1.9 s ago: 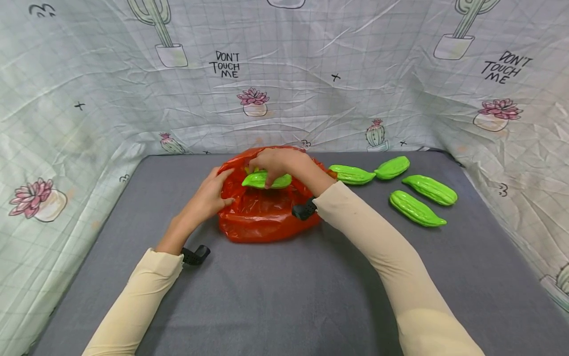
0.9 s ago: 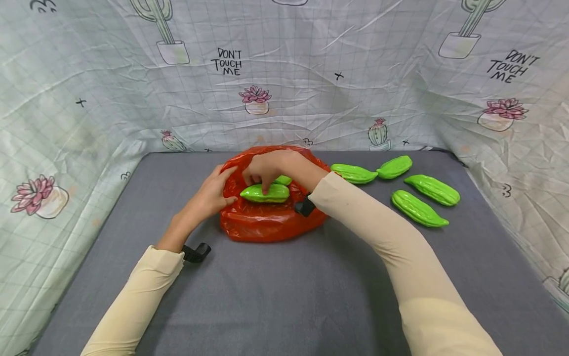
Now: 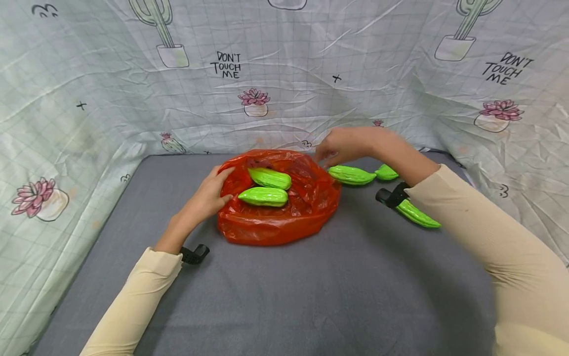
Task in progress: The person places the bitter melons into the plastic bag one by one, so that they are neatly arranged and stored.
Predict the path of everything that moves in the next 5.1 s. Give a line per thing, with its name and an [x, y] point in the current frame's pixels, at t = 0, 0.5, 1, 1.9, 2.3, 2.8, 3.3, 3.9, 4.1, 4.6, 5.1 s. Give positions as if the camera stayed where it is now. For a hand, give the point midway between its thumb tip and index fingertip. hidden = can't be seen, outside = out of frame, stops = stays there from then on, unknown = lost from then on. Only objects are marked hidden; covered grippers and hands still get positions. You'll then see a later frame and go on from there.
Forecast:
green bitter melon: [388, 173] [388, 173] [388, 173] [388, 173] [397, 168] [399, 169] [400, 171] [387, 161] [386, 161] [384, 167] [376, 172]
right hand: [320, 167] [361, 173] [385, 176] [404, 171] [397, 167] [395, 170] [390, 171] [386, 163] [386, 165] [381, 168] [372, 174]

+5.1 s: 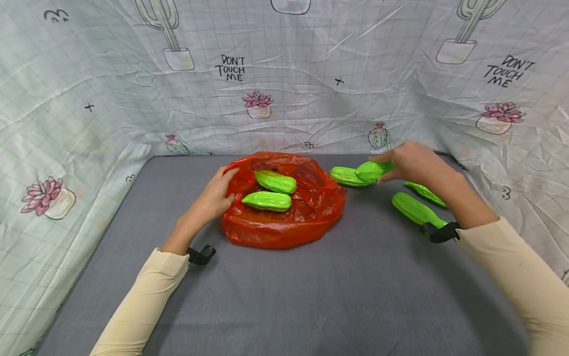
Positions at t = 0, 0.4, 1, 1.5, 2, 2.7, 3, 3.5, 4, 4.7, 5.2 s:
green bitter melon: [375, 171] [368, 175] [357, 175] [354, 174] [335, 170] [295, 173] [287, 175] [279, 178] [276, 179] [279, 191] [300, 187]
left hand: [234, 181] [232, 180] [234, 179] [239, 187] [236, 186] [239, 183] [238, 190] [237, 189] [230, 198] [231, 202] [232, 208]
right hand: [373, 175] [368, 179] [356, 179] [353, 177] [335, 173] [294, 176] [283, 177] [277, 182] [276, 182] [274, 195] [295, 191]

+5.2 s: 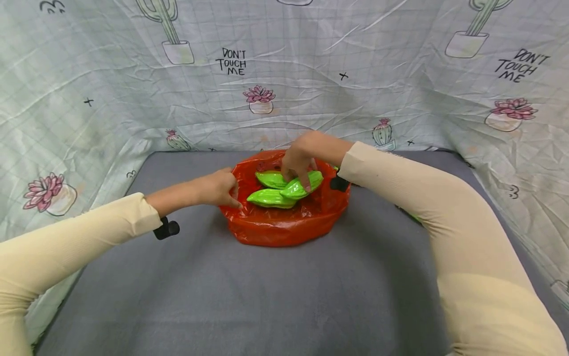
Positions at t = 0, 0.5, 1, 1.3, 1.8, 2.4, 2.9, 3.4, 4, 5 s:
green bitter melon: [302, 185] [314, 188] stops
left hand: [233, 206] [235, 214] [238, 218] [239, 217] [245, 203] [240, 205] [237, 205] stops
right hand: [297, 189] [312, 190] [310, 191] [310, 190] [308, 188] [306, 187] [304, 186] [332, 168] [378, 181] [421, 204]

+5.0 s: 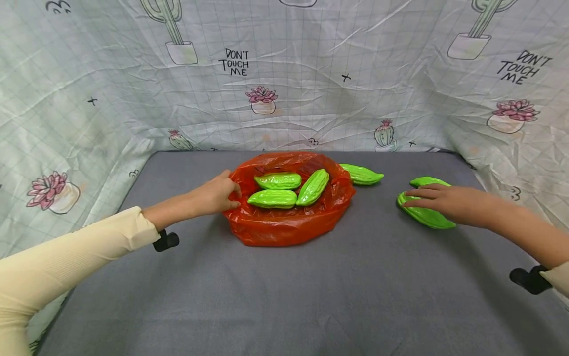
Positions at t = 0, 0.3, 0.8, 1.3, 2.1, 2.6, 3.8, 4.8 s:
green bitter melon: [426, 213] [426, 214] [426, 215] [430, 214] [420, 209] [405, 206] [399, 203] [396, 193]
right hand: [423, 205] [417, 206] [420, 213] [422, 218] [409, 212] [392, 209] [396, 199] [387, 188]

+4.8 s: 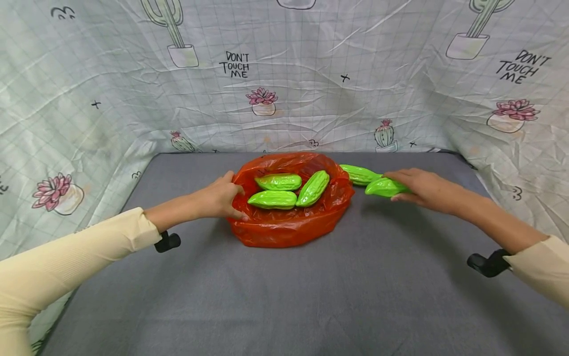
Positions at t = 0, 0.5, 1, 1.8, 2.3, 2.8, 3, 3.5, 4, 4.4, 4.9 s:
green bitter melon: [389, 187] [388, 183] [382, 184] [377, 184] [370, 182] [357, 180] [350, 178] [327, 179] [315, 177] [309, 177] [291, 192]
left hand: [243, 209] [242, 208] [242, 207] [243, 199] [242, 196] [239, 197] [239, 196] stops
right hand: [387, 188] [386, 185] [380, 187] [375, 187] [368, 185] [354, 181] [346, 180] [323, 181] [312, 179] [303, 179] [288, 194]

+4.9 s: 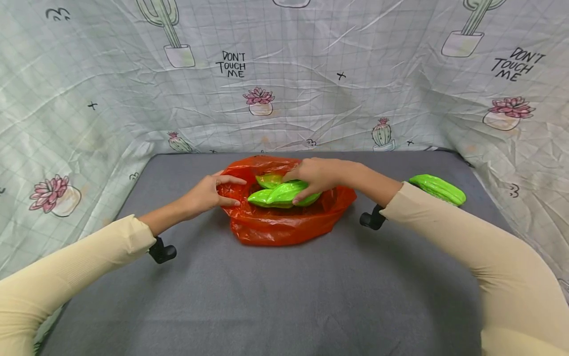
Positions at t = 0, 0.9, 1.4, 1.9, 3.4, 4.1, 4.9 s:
green bitter melon: [289, 192] [271, 201] [276, 205] stops
green bitter melon: [439, 189] [439, 189] [439, 189] [439, 189] [434, 187] [409, 162] [384, 156]
left hand: [240, 194] [241, 192] [239, 193] [240, 193] [238, 181] stops
right hand: [285, 194] [266, 202] [281, 183] [354, 163] [432, 186] [405, 162] [381, 158]

